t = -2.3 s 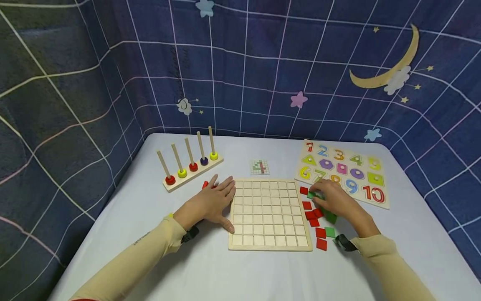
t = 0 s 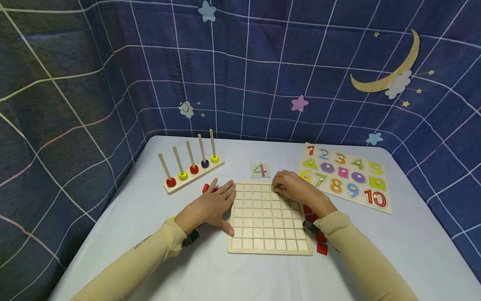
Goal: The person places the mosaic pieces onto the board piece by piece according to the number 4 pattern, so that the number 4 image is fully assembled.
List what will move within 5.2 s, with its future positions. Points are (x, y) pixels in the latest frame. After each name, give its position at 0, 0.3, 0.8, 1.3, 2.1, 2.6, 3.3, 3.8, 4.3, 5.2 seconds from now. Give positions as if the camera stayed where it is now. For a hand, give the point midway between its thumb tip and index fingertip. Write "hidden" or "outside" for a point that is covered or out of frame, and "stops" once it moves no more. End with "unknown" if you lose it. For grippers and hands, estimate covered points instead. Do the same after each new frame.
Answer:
green square mosaic tile: hidden hidden hidden hidden (326, 211) (324, 206) (307, 195) (281, 191) (268, 193) (267, 194)
right hand: (269, 190) (268, 189) (269, 189) (279, 187) (306, 196) (312, 205) (296, 198) (272, 194) (260, 197) (260, 198)

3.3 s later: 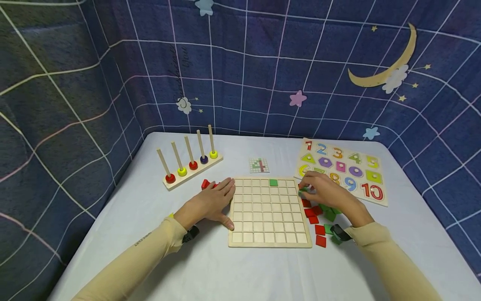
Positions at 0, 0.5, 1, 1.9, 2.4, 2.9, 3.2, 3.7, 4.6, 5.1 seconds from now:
green square mosaic tile: (306, 190) (280, 186) (267, 189) stops
lime green square mosaic tile: hidden hidden hidden hidden hidden hidden hidden (328, 207) (324, 204) (307, 201)
right hand: (295, 193) (271, 189) (259, 192) (259, 194) (266, 192) (283, 197) (296, 198) (311, 206) (314, 207) (298, 205)

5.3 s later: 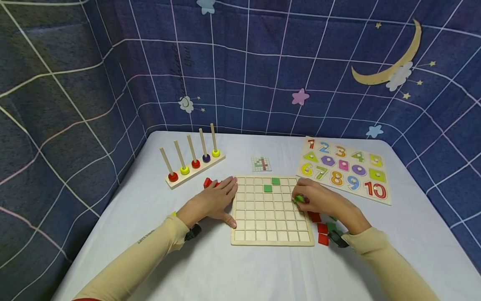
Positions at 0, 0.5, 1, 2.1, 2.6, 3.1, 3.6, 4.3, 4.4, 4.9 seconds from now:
lime green square mosaic tile: (299, 199) (274, 198) (260, 195) stops
right hand: (291, 201) (266, 201) (253, 200) (253, 199) (259, 199) (282, 203) (311, 207) (331, 215) stops

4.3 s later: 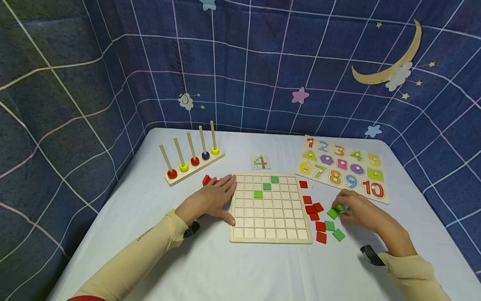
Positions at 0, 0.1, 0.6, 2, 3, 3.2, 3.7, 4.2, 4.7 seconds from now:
lime green square mosaic tile: (339, 209) (339, 209) (338, 207) (279, 193) (251, 201) stops
right hand: (329, 214) (329, 214) (328, 211) (272, 196) (245, 205) (246, 205) (246, 206) (256, 206) (288, 210)

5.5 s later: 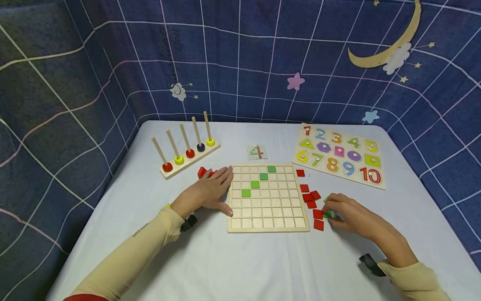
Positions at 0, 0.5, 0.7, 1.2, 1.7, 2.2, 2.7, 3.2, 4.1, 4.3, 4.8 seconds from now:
green square mosaic tile: (328, 215) (328, 213) (324, 212) (297, 206) (269, 202) (247, 204) stops
right hand: (319, 219) (320, 217) (317, 215) (292, 210) (264, 204) (243, 205) (242, 205) (242, 205) (265, 201) (277, 201) (300, 203)

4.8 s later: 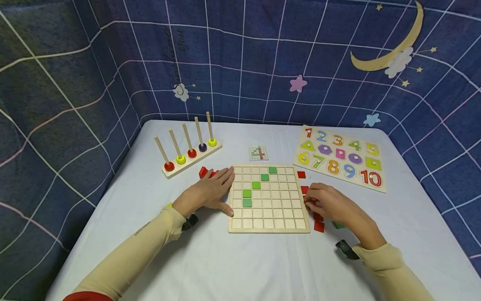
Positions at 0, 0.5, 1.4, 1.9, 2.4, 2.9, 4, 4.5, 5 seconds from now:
lime green square mosaic tile: (331, 203) (331, 203) (321, 199) (287, 198) (259, 202) stops
right hand: (300, 204) (320, 205) (311, 201) (280, 201) (253, 206) (253, 207) (263, 207) (291, 207) (323, 222)

